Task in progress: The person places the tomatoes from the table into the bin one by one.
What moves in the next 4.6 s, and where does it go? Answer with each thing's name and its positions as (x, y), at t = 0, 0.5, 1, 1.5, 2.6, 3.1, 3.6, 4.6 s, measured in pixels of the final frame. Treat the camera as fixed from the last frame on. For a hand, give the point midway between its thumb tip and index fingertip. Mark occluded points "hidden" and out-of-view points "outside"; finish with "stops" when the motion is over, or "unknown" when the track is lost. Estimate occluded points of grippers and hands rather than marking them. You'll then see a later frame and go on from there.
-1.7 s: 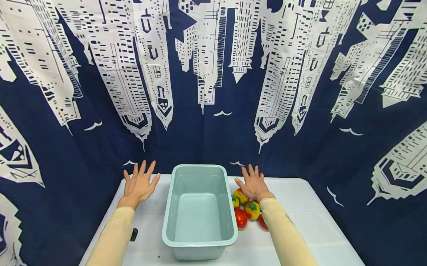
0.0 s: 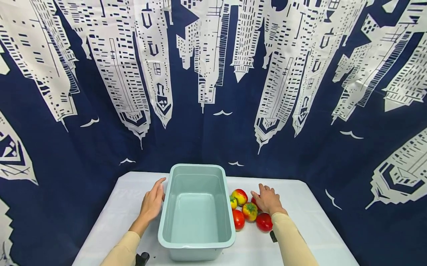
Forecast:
red and yellow tomato: (264, 222) (264, 222) (264, 222) (266, 222) (267, 223) (267, 222) (267, 223) (266, 208)
left hand: (168, 181) (167, 201) (168, 209) stops
right hand: (260, 189) (268, 200) (269, 207) (270, 217) (271, 218) (271, 218) (271, 218) (271, 204)

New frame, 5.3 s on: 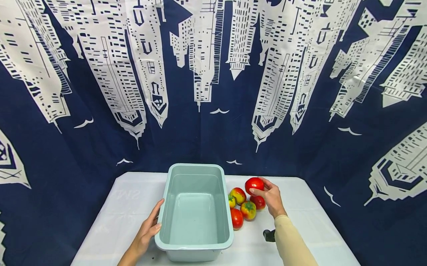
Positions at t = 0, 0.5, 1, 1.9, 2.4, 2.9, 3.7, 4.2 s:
red and yellow tomato: (254, 186) (238, 176) (220, 170) (208, 165) (196, 172) (196, 169) (182, 222) (182, 222)
right hand: (259, 183) (243, 172) (226, 167) (213, 161) (201, 167) (202, 165) (211, 162) (227, 161)

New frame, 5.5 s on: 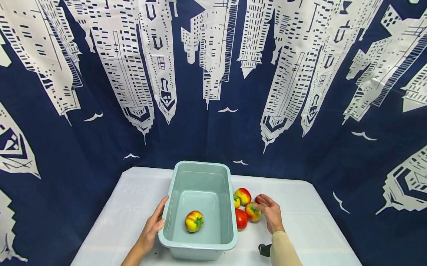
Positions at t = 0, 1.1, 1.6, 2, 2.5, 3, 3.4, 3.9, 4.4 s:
red and yellow tomato: (253, 212) (253, 217) (255, 198) (254, 187) (240, 172) (223, 169) (207, 170) (198, 174) (194, 182)
right hand: (263, 199) (258, 211) (261, 193) (260, 182) (246, 167) (229, 164) (214, 166) (203, 170) (203, 169)

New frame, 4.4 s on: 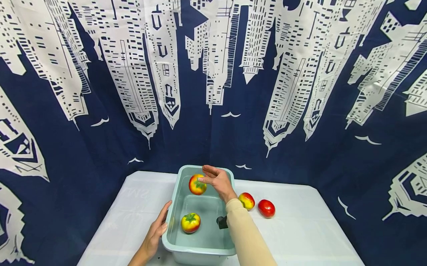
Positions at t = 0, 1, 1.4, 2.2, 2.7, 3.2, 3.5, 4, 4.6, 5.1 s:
red and yellow tomato: (197, 185) (191, 209) stops
red and yellow tomato: (245, 225) (245, 225) (245, 225) (245, 223) (245, 223) (246, 210) (248, 195) (244, 180) (210, 174) (210, 174)
right hand: (206, 172) (239, 168) (252, 185) (251, 218) (251, 220) (254, 205) (256, 192) (251, 177) (218, 170) (218, 170)

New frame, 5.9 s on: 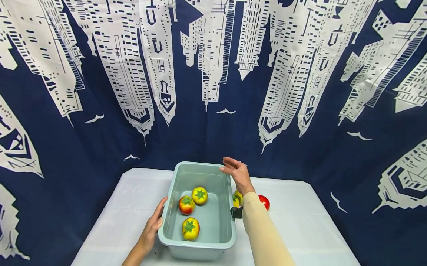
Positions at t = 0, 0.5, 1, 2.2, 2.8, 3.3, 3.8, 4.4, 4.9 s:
red and yellow tomato: (236, 201) (236, 201) (236, 201) (236, 191) (239, 171) (224, 161) (219, 164) (205, 208) (205, 208)
right hand: (227, 163) (240, 173) (240, 193) (242, 192) (244, 170) (230, 160) (226, 160) (233, 159) (251, 169)

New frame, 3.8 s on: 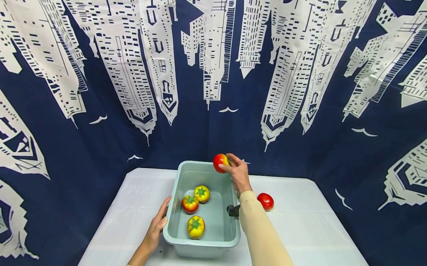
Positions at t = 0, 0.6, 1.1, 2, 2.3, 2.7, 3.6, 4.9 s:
red and yellow tomato: (222, 163) (209, 206) stops
red and yellow tomato: (266, 202) (266, 202) (266, 202) (266, 202) (265, 198) (263, 198) (268, 181) (225, 157)
right hand: (229, 159) (236, 157) (254, 168) (278, 196) (274, 202) (273, 202) (276, 183) (235, 158)

